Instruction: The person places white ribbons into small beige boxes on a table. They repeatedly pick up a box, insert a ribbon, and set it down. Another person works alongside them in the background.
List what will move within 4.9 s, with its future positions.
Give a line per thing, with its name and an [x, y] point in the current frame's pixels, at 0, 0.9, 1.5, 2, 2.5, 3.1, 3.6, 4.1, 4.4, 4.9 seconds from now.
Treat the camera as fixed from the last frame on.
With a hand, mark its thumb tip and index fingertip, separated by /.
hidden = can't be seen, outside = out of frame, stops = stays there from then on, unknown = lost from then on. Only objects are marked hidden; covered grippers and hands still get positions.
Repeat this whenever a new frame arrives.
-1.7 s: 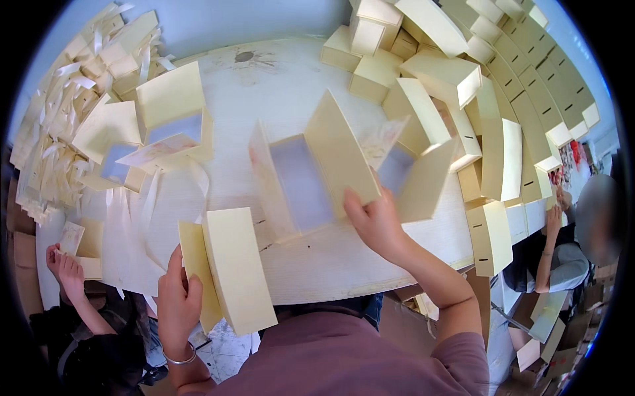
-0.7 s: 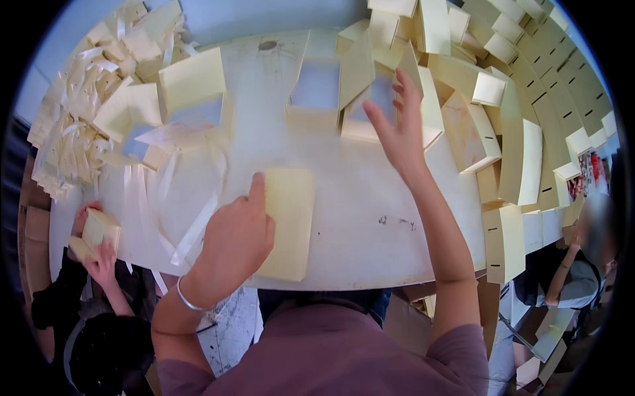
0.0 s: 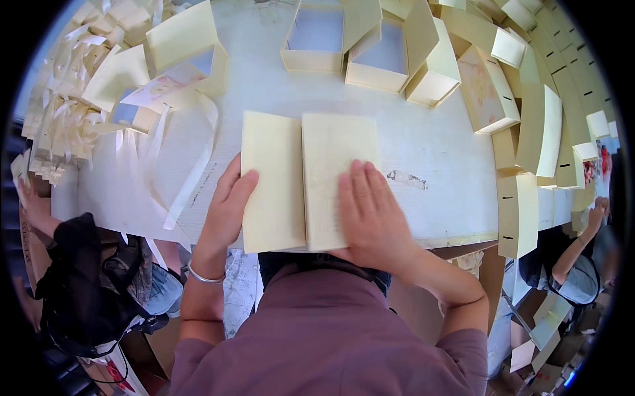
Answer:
beige gift box with flaps: [332, 182] [354, 165] [371, 170] [371, 170] [371, 170] [371, 172] [366, 165] [360, 169] stops
white satin ribbon: hidden [351, 134] [432, 96] [397, 132] [388, 161] [379, 187] [356, 194] [357, 191] [400, 114] [446, 128]
left hand: [253, 171]/[265, 152] [299, 165]/[286, 122] [376, 127]/[372, 129] [387, 149]/[404, 116] [266, 146]/[266, 104] [298, 159]/[297, 142] [302, 170]/[299, 154] [294, 162]/[292, 147] [205, 174]/[204, 180] [198, 179]/[195, 184]
right hand: [326, 236]/[347, 176] [361, 188]/[370, 183] [481, 117]/[466, 127] [443, 98]/[429, 81] unknown

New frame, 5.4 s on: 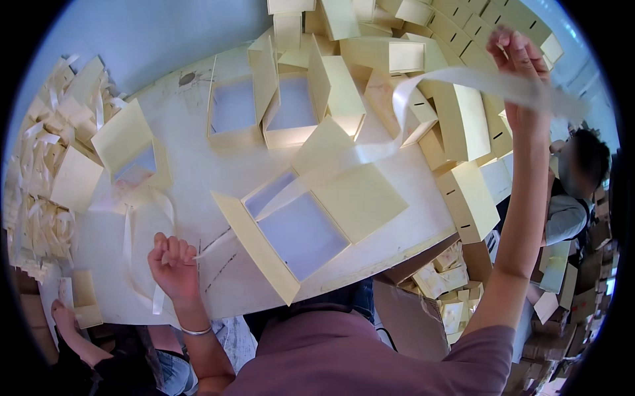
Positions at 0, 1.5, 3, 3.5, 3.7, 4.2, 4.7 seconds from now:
beige gift box with flaps: [296, 224] [296, 224] [296, 224] [283, 233] [298, 227] [284, 226] [282, 224]
white satin ribbon: [362, 155] [335, 167] [270, 208] [290, 251] [356, 248] [355, 194] [348, 202]
left hand: [159, 247]/[162, 255] [236, 274]/[235, 273] [228, 267]/[215, 252] [273, 287]/[265, 269] [278, 285]/[270, 267] [277, 285]/[274, 268] [273, 280]/[272, 263]
right hand: [513, 45]/[494, 38] [418, 114]/[406, 100] [323, 258]/[318, 256] [324, 242]/[322, 242] [320, 206]/[319, 205] [316, 259]/[310, 259] [296, 266]/[288, 264]

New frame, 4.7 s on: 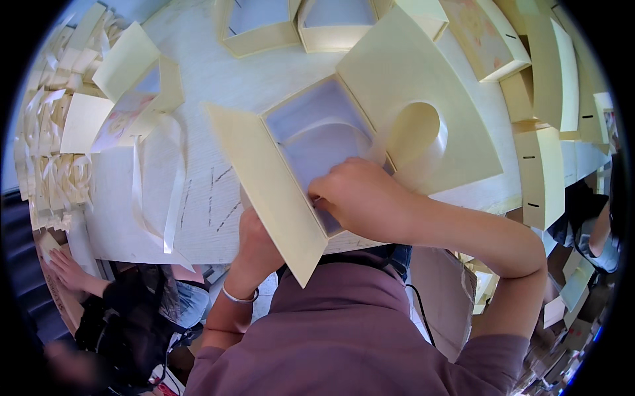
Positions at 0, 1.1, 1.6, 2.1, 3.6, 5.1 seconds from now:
open beige gift box: [258, 20] [258, 20] [258, 20] [242, 5] [216, 11] [216, 11]
open beige gift box: [337, 20] [337, 20] [337, 20] [312, 3] outside outside
beige gift box with flaps: [325, 150] [132, 116] [120, 124] stops
white satin ribbon: [412, 134] [171, 199] [142, 203] stops
beige gift box with flaps: [425, 16] [425, 16] [425, 16] [437, 64] [324, 164] [376, 170]
white satin ribbon: hidden hidden hidden hidden [324, 167] [367, 134]
left hand: [305, 220]/[306, 200] [165, 283]/[173, 282] [230, 210]/[205, 191] [291, 41]/[279, 17] [227, 135]/[225, 134] [311, 142]/[275, 54]
right hand: [337, 209]/[326, 204] [174, 131]/[153, 106] [405, 45]/[425, 2] [492, 84]/[480, 69] [424, 116]/[400, 99] [363, 117]/[352, 125]

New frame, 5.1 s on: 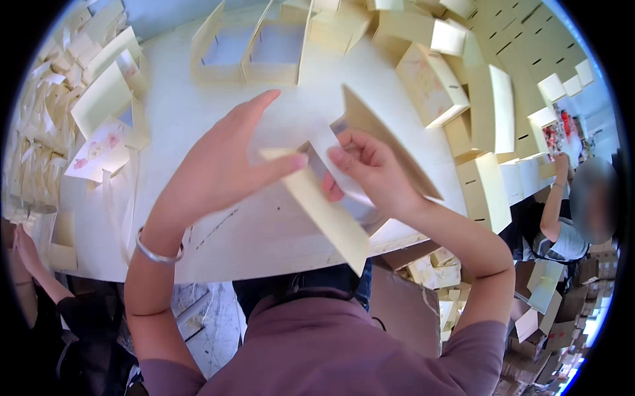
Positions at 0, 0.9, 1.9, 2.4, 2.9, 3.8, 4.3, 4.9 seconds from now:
beige gift box with flaps: [342, 188] [380, 185] [348, 176] [347, 173] [347, 168] [358, 164] [360, 165] [351, 166]
white satin ribbon: [335, 163] [407, 230] [361, 240] [362, 242] [369, 231] [410, 148] [411, 152] [440, 148]
left hand: [295, 165]/[274, 96] [325, 150]/[320, 127] [262, 137]/[271, 142] [249, 126]/[271, 133] [281, 154]/[278, 140] [278, 187]/[266, 168] [272, 188]/[264, 173] [269, 187]/[263, 166]
right hand: [334, 150]/[324, 157] [395, 124]/[384, 115] [343, 157]/[346, 159] [324, 152]/[328, 154] [322, 171]/[332, 161] [323, 207]/[319, 215] [378, 262]/[367, 258] [546, 149]/[542, 129]

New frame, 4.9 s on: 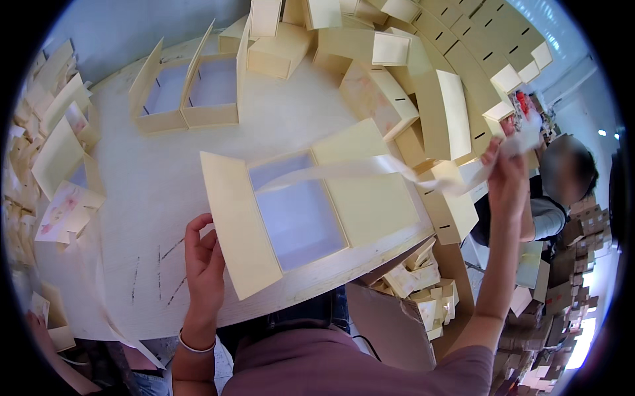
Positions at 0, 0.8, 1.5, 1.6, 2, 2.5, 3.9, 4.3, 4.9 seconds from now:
beige gift box with flaps: [298, 210] [291, 210] [295, 207] [294, 204] [295, 187] [295, 187] [102, 225] [77, 218] [77, 218]
white satin ribbon: [392, 166] [359, 192] [375, 186] [381, 180] [347, 168] [298, 145] [104, 343] [71, 316] [86, 313]
left hand: [223, 238]/[214, 216] [255, 277]/[245, 250] [244, 280]/[244, 260] [248, 278]/[248, 258] [222, 232]/[225, 232] [227, 218]/[227, 222] [143, 368]/[146, 372] [153, 345]/[148, 345] [205, 284]/[201, 277]
right hand: [506, 147]/[500, 125] [299, 248]/[308, 247] [291, 252]/[292, 252] [291, 252]/[291, 253] [385, 137]/[379, 134] [342, 88]/[335, 78] [151, 237]/[113, 219] [229, 189]/[202, 175] [378, 116]/[396, 96]

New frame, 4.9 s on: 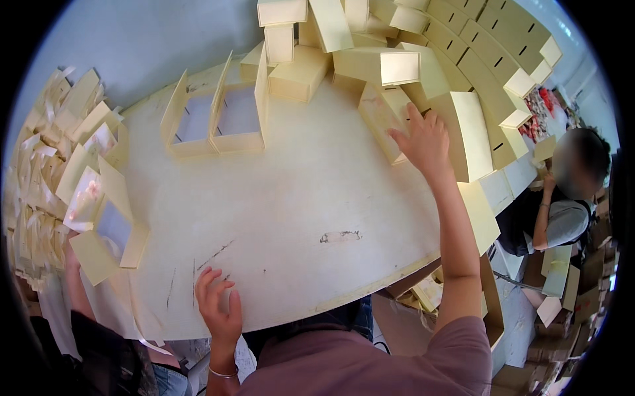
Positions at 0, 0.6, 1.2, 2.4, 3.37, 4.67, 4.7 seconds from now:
beige gift box with floral lid: [391, 121] [296, 271] [265, 273] [264, 268] [264, 276] [287, 263] [286, 264]
white satin ribbon: hidden hidden hidden [291, 274] [302, 133] [335, 194] [334, 195]
left hand: [235, 293]/[232, 287] [287, 287]/[275, 238] [244, 238]/[238, 209] [212, 250]/[192, 216] [228, 229]/[228, 224] [239, 275]/[232, 259] [239, 275]/[232, 259]
right hand: [396, 133]/[412, 112] [313, 186]/[308, 170] [279, 215]/[278, 198] [281, 248]/[276, 245] [442, 113]/[411, 80] [271, 248]/[280, 247] [271, 248]/[279, 247]

